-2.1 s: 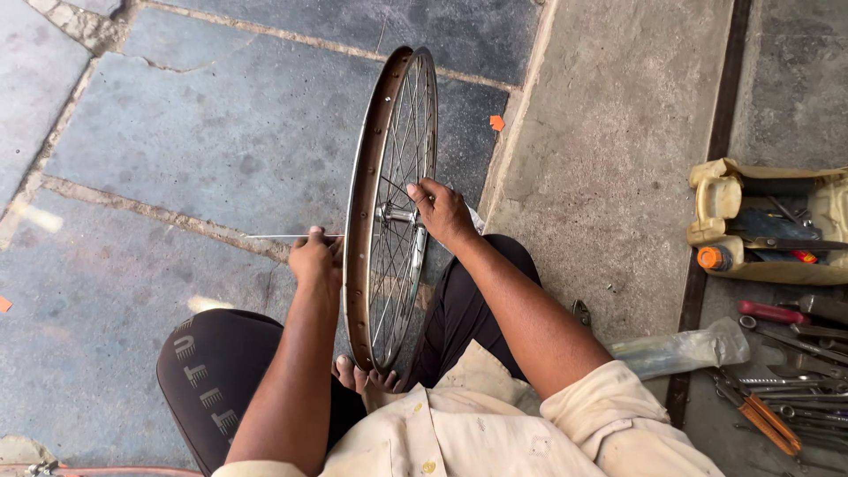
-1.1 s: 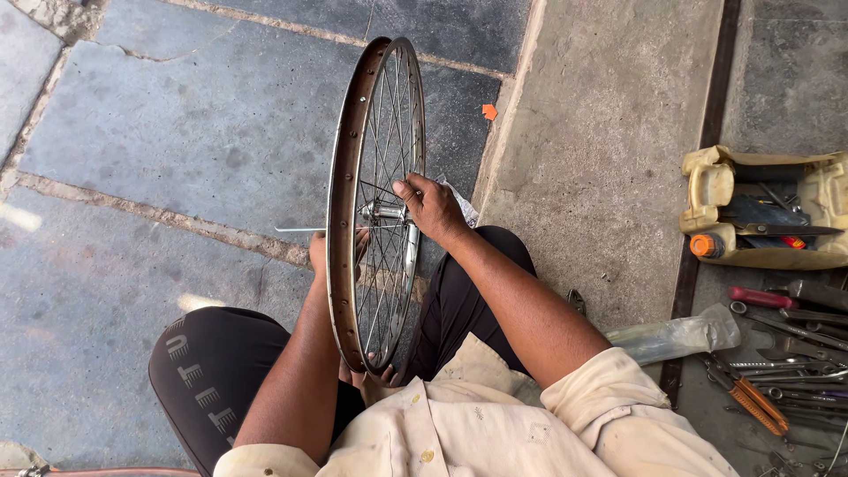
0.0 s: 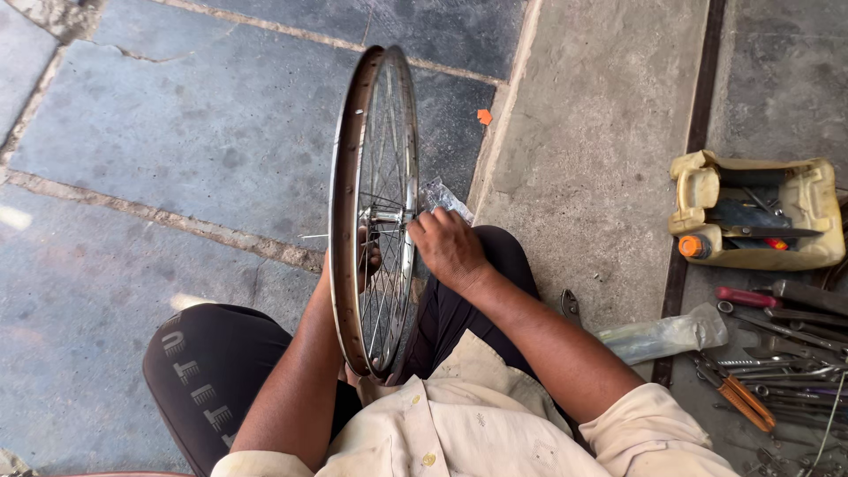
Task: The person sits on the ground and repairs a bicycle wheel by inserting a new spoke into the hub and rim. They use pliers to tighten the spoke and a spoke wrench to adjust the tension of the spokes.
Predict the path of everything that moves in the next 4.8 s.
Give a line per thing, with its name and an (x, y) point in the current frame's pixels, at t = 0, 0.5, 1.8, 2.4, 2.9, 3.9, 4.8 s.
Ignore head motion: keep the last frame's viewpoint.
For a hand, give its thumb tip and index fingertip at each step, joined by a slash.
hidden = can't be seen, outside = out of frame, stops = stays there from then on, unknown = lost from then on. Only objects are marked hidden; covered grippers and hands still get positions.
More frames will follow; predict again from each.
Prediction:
bicycle wheel with rusty rim: (375, 215) (377, 199) (364, 265) (362, 277) (350, 280) stops
new silver spoke: (364, 233) (454, 217) (362, 259) (348, 282) (332, 282) (339, 239) (342, 229)
left hand: (358, 227)/(365, 234) (352, 216)/(365, 216) (352, 200)/(339, 150) (309, 169)/(309, 166) (283, 174)/(287, 178) (301, 226)/(316, 211) (290, 230)/(311, 193)
right hand: (420, 234)/(416, 227) (506, 220)/(505, 215) (371, 285)/(361, 260) (355, 274)/(366, 271) (342, 251)/(348, 251) (344, 234)/(355, 229) (343, 231)/(363, 239)

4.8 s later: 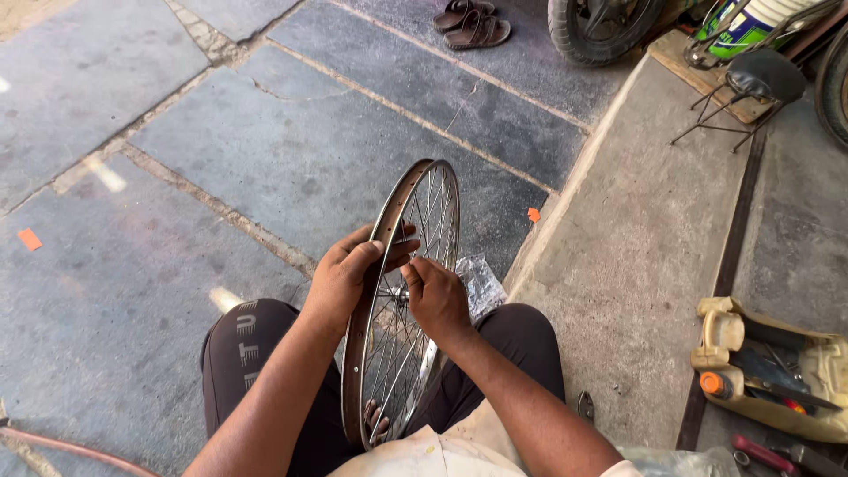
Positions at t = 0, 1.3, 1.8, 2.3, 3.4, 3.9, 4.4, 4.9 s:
bicycle wheel with rusty rim: (399, 299) (410, 298) (428, 249) (448, 239) (434, 292) stops
small metal spoke nipple: hidden hidden hidden (600, 372) (467, 230) (454, 230) hidden hidden
left hand: (376, 245)/(398, 224) (402, 238)/(419, 225) (423, 245)/(440, 216) (428, 252)/(442, 223) (447, 255)/(461, 236) (448, 256)/(458, 243) (446, 258)/(457, 238) (447, 271)/(462, 249)
right hand: (404, 264)/(415, 277) (415, 271)/(415, 275) (554, 309)/(556, 304) (594, 374)/(602, 369) (475, 228)/(477, 219) (456, 222)/(462, 220) (449, 232)/(457, 222) (451, 256)/(462, 237)

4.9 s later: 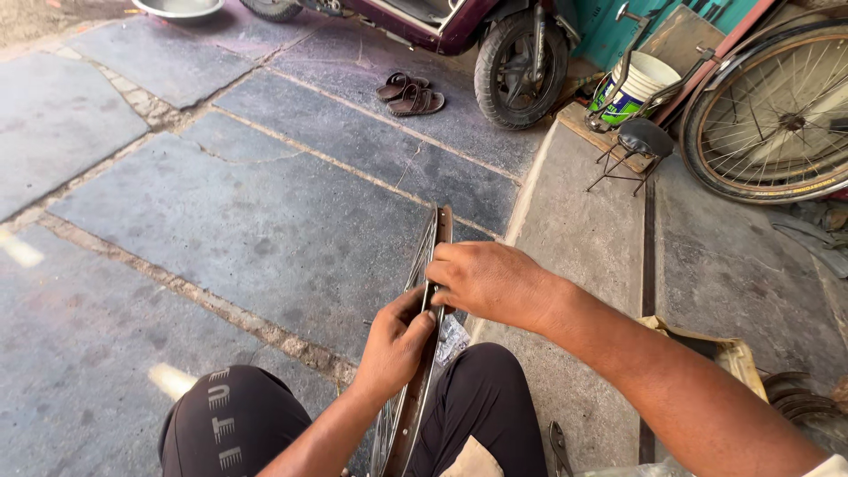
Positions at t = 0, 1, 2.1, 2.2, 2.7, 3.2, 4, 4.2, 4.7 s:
bicycle wheel with rusty rim: (416, 338) (415, 338) (411, 345) (414, 343) (426, 267) (417, 354) (417, 340) (419, 338) (422, 332)
left hand: (430, 317)/(442, 294) (484, 457)/(506, 451) (524, 330)/(520, 329) (532, 373)/(532, 369) (417, 388)/(456, 373) (416, 325)/(425, 313) (432, 321)/(445, 309) (438, 319)/(450, 308) (440, 321)/(452, 312)
right hand: (437, 301)/(446, 283) (437, 330)/(432, 302) (426, 340)/(429, 319) (428, 341)/(425, 316) (421, 329)/(423, 305) (426, 333)/(429, 316) (435, 326)/(432, 307) (446, 326)/(447, 311) (446, 326)/(448, 308)

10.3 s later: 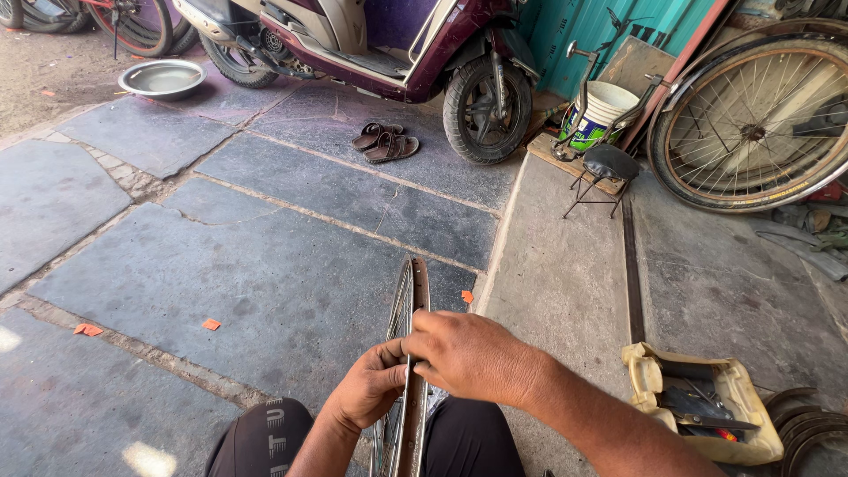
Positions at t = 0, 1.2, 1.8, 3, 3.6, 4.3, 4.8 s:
left hand: (411, 362)/(426, 350) (412, 363)/(429, 350) (411, 358)/(431, 350) (406, 346)/(425, 334) stops
right hand: (414, 370)/(414, 354) (414, 375)/(421, 356) (416, 371)/(422, 358) (410, 353)/(417, 339) stops

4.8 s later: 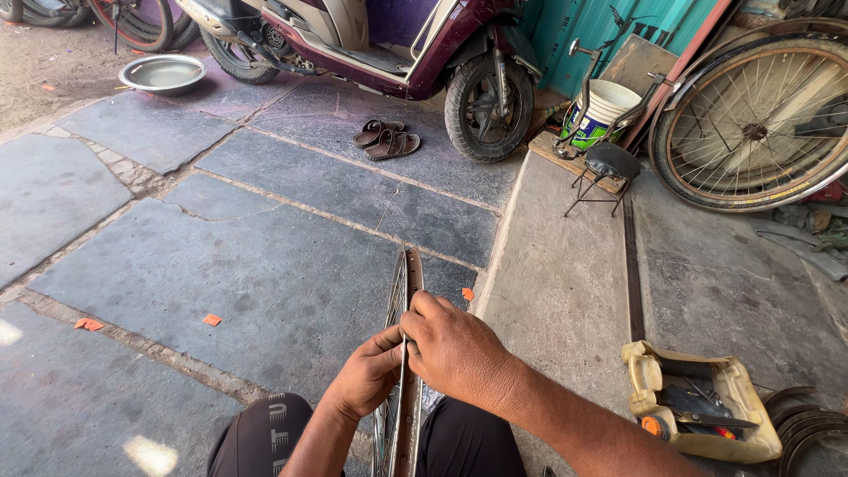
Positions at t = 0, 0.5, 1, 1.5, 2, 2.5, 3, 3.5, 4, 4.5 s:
bicycle wheel with rusty rim: (401, 370) (402, 370) (400, 388) (401, 378) (390, 372) (405, 345) (429, 377) (425, 372) (423, 380) (421, 382)
small metal spoke nipple: hidden hidden (410, 334) (411, 320) (394, 324) (393, 327) (458, 368) (468, 369) (472, 375) (470, 378)
steel pliers: (547, 472) (547, 472) (547, 472) (547, 472) (547, 472) outside (551, 425) (565, 413) (523, 399) (490, 385)
left hand: (408, 341)/(426, 328) (407, 340)/(426, 329) (404, 338)/(412, 327) (405, 326)/(410, 320) (393, 328)/(393, 318) (396, 335)/(399, 325) (451, 371)/(454, 367) (461, 377)/(466, 376) (470, 384)/(465, 377) (467, 388)/(467, 382)
right hand: (412, 347)/(418, 336) (411, 347)/(419, 334) (426, 327)/(414, 308) (433, 313)/(412, 304) (495, 346)/(487, 327) outside (549, 451)/(551, 445) (565, 464)/(554, 440) (580, 433)/(543, 380) (566, 405)/(530, 378)

